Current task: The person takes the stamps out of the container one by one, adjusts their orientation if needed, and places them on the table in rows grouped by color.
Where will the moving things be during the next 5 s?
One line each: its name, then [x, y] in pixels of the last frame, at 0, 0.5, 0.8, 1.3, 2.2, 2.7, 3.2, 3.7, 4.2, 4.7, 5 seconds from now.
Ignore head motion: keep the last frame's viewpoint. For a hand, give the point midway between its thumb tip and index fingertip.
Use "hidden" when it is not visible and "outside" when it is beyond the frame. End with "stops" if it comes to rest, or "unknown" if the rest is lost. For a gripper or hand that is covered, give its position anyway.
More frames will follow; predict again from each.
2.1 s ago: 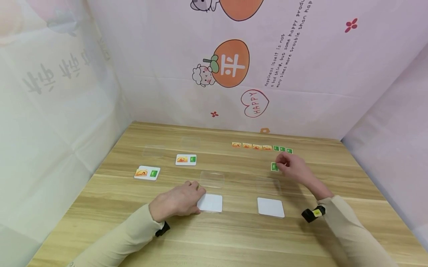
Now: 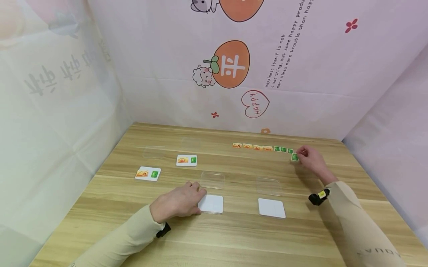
left hand: [206, 205] [206, 205] [206, 205] [206, 205] [206, 205] [206, 205] [206, 205] [208, 204] [208, 202] [205, 192] [203, 183]
right hand: [302, 155] [304, 153] [303, 151] [305, 150] [306, 150] [305, 151] [305, 151] [305, 150] [300, 148] [292, 145] [288, 143]

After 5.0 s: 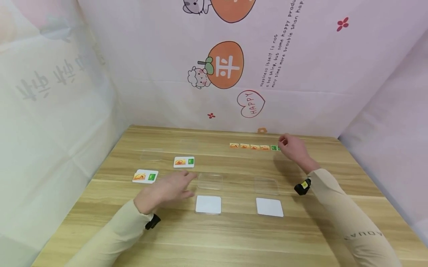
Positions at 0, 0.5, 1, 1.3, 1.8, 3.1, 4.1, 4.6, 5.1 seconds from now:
left hand: [200, 184] [200, 175] [196, 169] [193, 165] [189, 162] [187, 162] stops
right hand: [284, 142] [272, 143] [262, 145] [256, 147] [244, 151] [215, 158] [197, 158] [193, 158] [190, 159]

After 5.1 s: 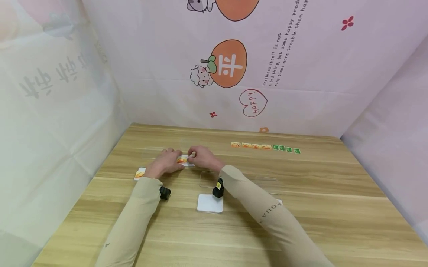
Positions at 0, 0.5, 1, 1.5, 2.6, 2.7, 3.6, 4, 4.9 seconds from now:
orange stamp: [183, 159] [183, 159] [182, 160] [182, 160] [183, 158] [184, 157] [191, 154] [196, 153] [208, 149]
right hand: [191, 158] [190, 160] [190, 160] [192, 158] [192, 155] [192, 155] [200, 151] [204, 150] [217, 147]

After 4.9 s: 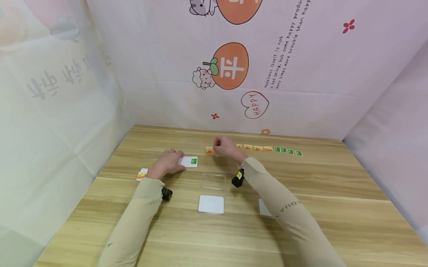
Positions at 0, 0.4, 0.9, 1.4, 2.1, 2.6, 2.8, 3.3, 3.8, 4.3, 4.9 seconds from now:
orange stamp: [210, 151] [214, 147] [219, 146] [224, 146] [226, 145] stops
right hand: [219, 148] [222, 144] [228, 143] [232, 143] [236, 143] [237, 144] [236, 144] [235, 144] [227, 145] [217, 149] [209, 152]

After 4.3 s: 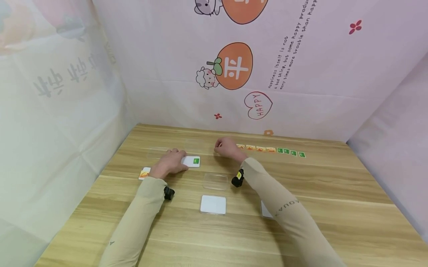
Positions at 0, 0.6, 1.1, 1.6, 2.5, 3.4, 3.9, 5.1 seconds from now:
green stamp: [197, 161] [197, 161] [197, 161] [197, 161] [196, 161] [200, 159] [208, 158] [226, 157]
right hand: [220, 150] [211, 152] [206, 156] [202, 159] [202, 160] [206, 158] [214, 157] [232, 154]

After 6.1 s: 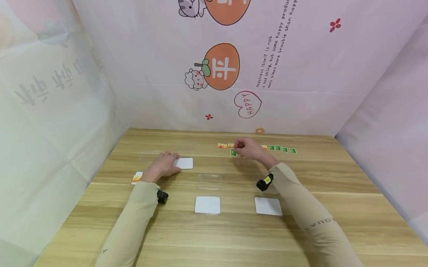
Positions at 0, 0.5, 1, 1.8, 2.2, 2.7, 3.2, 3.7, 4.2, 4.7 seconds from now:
green stamp: [233, 153] [242, 151] [251, 149] [265, 146] [273, 147] [282, 148] [289, 148] [295, 149] [300, 150] [301, 151]
right hand: [239, 150] [247, 148] [256, 145] [269, 143] [277, 142] [287, 144] [293, 145] [299, 145] [304, 146] [306, 148]

